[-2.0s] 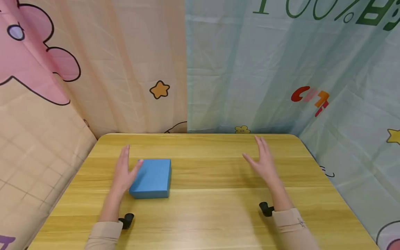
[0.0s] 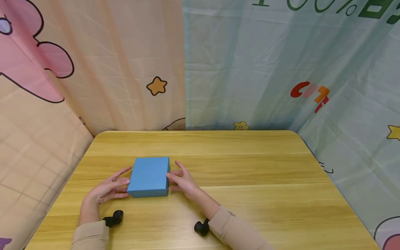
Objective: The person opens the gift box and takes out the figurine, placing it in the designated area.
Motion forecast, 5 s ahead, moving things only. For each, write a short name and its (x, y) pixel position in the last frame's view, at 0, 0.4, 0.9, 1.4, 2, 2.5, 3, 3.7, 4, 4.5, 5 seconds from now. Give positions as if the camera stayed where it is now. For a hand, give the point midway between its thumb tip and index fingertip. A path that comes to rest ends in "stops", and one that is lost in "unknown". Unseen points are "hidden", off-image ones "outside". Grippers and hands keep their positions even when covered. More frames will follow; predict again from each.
blue box lid: (149, 174) (149, 174) (149, 174) (149, 172) (148, 169) (150, 166) (152, 161) (155, 157) (156, 156) (157, 160) (155, 161)
left hand: (127, 175) (128, 175) (128, 176) (128, 174) (126, 172) (129, 168) (131, 162) (134, 161) (135, 155) stops
right hand: (169, 168) (166, 171) (165, 173) (165, 171) (164, 168) (166, 164) (168, 160) (173, 154) (176, 151) (174, 155) (172, 156)

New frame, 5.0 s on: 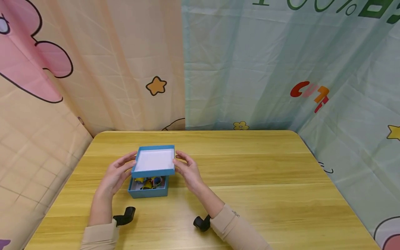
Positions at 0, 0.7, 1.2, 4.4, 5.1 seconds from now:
blue box lid: (154, 161) (142, 165) (128, 169) (95, 204) (97, 205)
left hand: (135, 157) (121, 162) (105, 168) (69, 205) (71, 206)
right hand: (172, 156) (158, 163) (144, 166) (111, 203) (112, 204)

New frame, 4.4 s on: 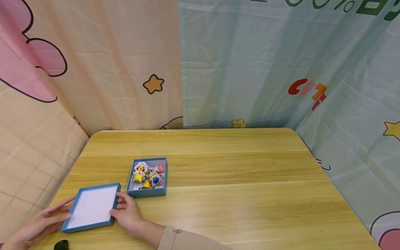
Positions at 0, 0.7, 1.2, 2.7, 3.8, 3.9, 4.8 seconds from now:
left hand: (66, 209) (68, 209) (56, 199) (127, 171) (129, 173) stops
right hand: (109, 205) (110, 206) (107, 201) (144, 170) (148, 177) stops

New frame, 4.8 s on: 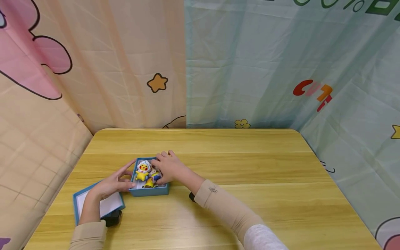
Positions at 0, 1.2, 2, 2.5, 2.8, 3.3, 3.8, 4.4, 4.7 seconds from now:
blue and yellow minion figurine: (156, 176) (187, 156) (197, 160) stops
right hand: (151, 175) (184, 158) (195, 160) (195, 160) (195, 160) (190, 156) (167, 157) (146, 168) (142, 172)

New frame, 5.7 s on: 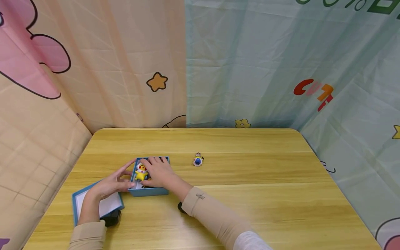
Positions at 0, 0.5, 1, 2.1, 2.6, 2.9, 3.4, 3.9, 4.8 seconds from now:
Pikachu figurine with white hood: (141, 172) (142, 172) (144, 170) (182, 156) (198, 157) (207, 157) (212, 158) stops
right hand: (137, 173) (138, 173) (139, 172) (178, 157) (195, 157) (205, 157) (210, 158) stops

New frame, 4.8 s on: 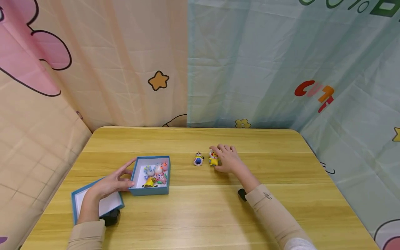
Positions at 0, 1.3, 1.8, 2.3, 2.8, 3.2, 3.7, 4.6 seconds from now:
right hand: (210, 158) (159, 167) (148, 177) (146, 182) (147, 184) stops

